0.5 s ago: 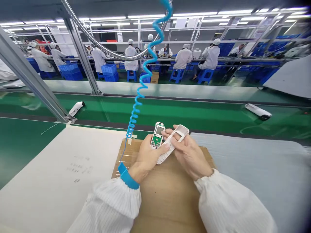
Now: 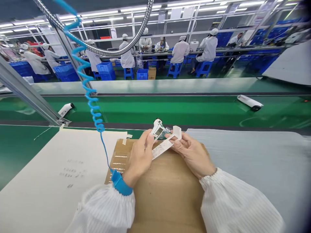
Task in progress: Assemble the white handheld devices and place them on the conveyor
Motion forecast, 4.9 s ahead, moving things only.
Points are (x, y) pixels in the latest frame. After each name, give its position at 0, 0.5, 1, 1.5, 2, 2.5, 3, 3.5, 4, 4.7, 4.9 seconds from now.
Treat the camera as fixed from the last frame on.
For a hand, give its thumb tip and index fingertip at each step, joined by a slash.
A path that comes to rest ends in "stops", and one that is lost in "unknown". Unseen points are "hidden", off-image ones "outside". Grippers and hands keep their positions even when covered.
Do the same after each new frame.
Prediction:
white handheld device body: (156, 131) (163, 138) (171, 143) (154, 148) (171, 146) (173, 143) (166, 142) (162, 142) (121, 106) (112, 107) (112, 107)
white front cover with window: (166, 144) (164, 143) (172, 145) (154, 150) (170, 150) (174, 144) (165, 142) (162, 141) (121, 105) (112, 107) (112, 107)
left hand: (155, 137)/(157, 132) (168, 146)/(168, 136) (175, 152)/(166, 146) (174, 147)/(172, 139) (169, 155)/(168, 141) (166, 144)/(169, 156) (161, 135)/(162, 155) (163, 138)/(163, 147) (124, 114)/(126, 111) (154, 141)/(157, 139) (150, 141)/(154, 141)
right hand: (173, 139)/(169, 131) (174, 137)/(168, 133) (183, 130)/(178, 135) (169, 140)/(164, 140) (187, 129)/(185, 135) (193, 126)/(181, 129) (191, 128)/(174, 127) (188, 129)/(176, 127) (179, 133)/(177, 129) (177, 133)/(176, 126) (177, 116)/(176, 111)

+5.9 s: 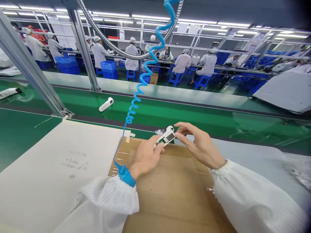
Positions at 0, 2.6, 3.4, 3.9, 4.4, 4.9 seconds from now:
white handheld device body: (165, 137) hidden hidden hidden (203, 140) (184, 139)
stack of white covers: hidden outside outside outside (248, 162) (246, 161)

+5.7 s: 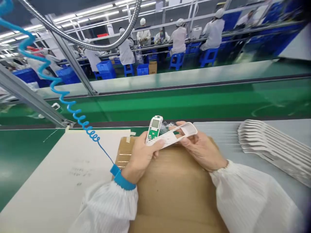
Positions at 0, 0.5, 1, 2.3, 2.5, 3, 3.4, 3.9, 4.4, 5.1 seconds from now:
white handheld device body: (154, 130) (144, 133) (170, 141) hidden (184, 145) (180, 149) (187, 146) (179, 146) (123, 102) (113, 105)
white front cover with window: (172, 135) (169, 140) (171, 146) hidden (184, 148) (179, 149) (187, 149) (179, 146) (123, 102) (113, 105)
left hand: (166, 139)/(157, 139) (147, 128)/(151, 134) (165, 143)/(161, 132) (178, 145)/(177, 137) (172, 149)/(168, 135) (163, 136)/(165, 154) (175, 154)/(172, 150) (157, 135)/(161, 143) (123, 104)/(119, 102) (146, 138)/(148, 137)
right hand: (179, 136)/(174, 124) (182, 132)/(175, 123) (173, 137)/(170, 129) (173, 138)/(169, 138) (183, 128)/(176, 133) (187, 128)/(174, 127) (187, 125)/(182, 132) (183, 127)/(175, 130) (181, 128)/(177, 128) (180, 133)/(181, 128)

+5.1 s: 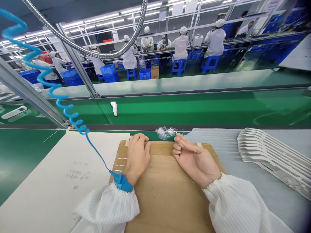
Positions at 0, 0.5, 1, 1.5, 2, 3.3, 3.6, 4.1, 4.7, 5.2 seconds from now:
clump of clear film scraps: (165, 133) (165, 133) (180, 134) (177, 135) (162, 115) (157, 130) stops
left hand: (147, 142)/(148, 141) (167, 136)/(164, 131) (174, 127)/(170, 132) (171, 135)/(176, 133) (159, 116)/(160, 119) (148, 133)/(149, 132) stops
right hand: (180, 139)/(181, 134) (195, 133)/(197, 131) (198, 133)/(198, 131) (197, 133)/(197, 131) (198, 133)/(198, 131) (175, 146)/(179, 134) (177, 144)/(180, 134) (178, 138)/(180, 134) (177, 146)/(181, 135) (175, 143)/(181, 135)

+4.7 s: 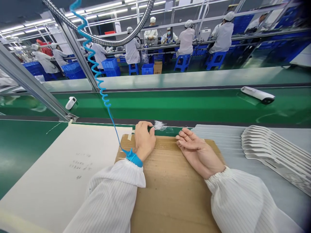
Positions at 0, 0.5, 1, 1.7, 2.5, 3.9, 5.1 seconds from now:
white handheld device body: (258, 95) (258, 95) (258, 95) (258, 95) (258, 95) (258, 95) (178, 95)
right hand: (180, 141)/(184, 130) (179, 139)/(185, 130) (180, 138)/(184, 130) (180, 136)/(183, 131) (180, 135)/(184, 132) (189, 128)/(189, 131) (178, 104)/(177, 103)

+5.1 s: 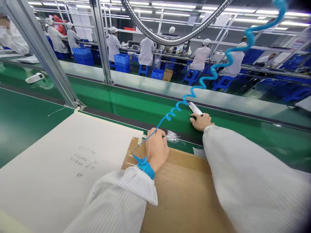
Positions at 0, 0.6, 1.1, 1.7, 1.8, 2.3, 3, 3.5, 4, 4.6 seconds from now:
white handheld device body: (196, 109) (190, 146) (184, 152) (160, 134) (160, 133) (181, 147) (175, 143) (175, 138) (204, 162) (200, 158)
white front cover with window: hidden hidden hidden hidden hidden hidden (195, 152) (191, 154) (202, 164) (195, 160)
left hand: (163, 139)/(166, 138) (174, 143)/(184, 136) (185, 158)/(184, 163) (162, 135)/(163, 141) (163, 133)/(163, 141) (201, 162)/(190, 155) (190, 155)/(179, 150) (174, 142)/(174, 143) (199, 167)/(198, 155) (197, 165)/(191, 148)
right hand: (192, 118)/(191, 116) (215, 138)/(199, 139) (198, 150)/(193, 153) (179, 138)/(178, 137) (196, 148)/(193, 144) unknown

